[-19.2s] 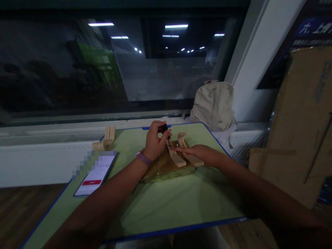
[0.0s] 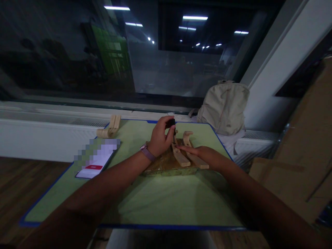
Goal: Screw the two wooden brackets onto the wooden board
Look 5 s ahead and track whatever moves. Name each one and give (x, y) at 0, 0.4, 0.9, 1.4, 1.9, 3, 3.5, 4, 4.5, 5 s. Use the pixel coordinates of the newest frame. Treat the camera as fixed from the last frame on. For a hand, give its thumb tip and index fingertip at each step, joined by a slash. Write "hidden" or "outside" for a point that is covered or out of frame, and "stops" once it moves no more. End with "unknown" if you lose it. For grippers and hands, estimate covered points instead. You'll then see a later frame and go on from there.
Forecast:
left hand: (175, 126)/(176, 117) (179, 128)/(177, 120) (179, 128)/(178, 119) (180, 130)/(179, 121) (179, 129)/(178, 120) (178, 128)/(176, 119) stops

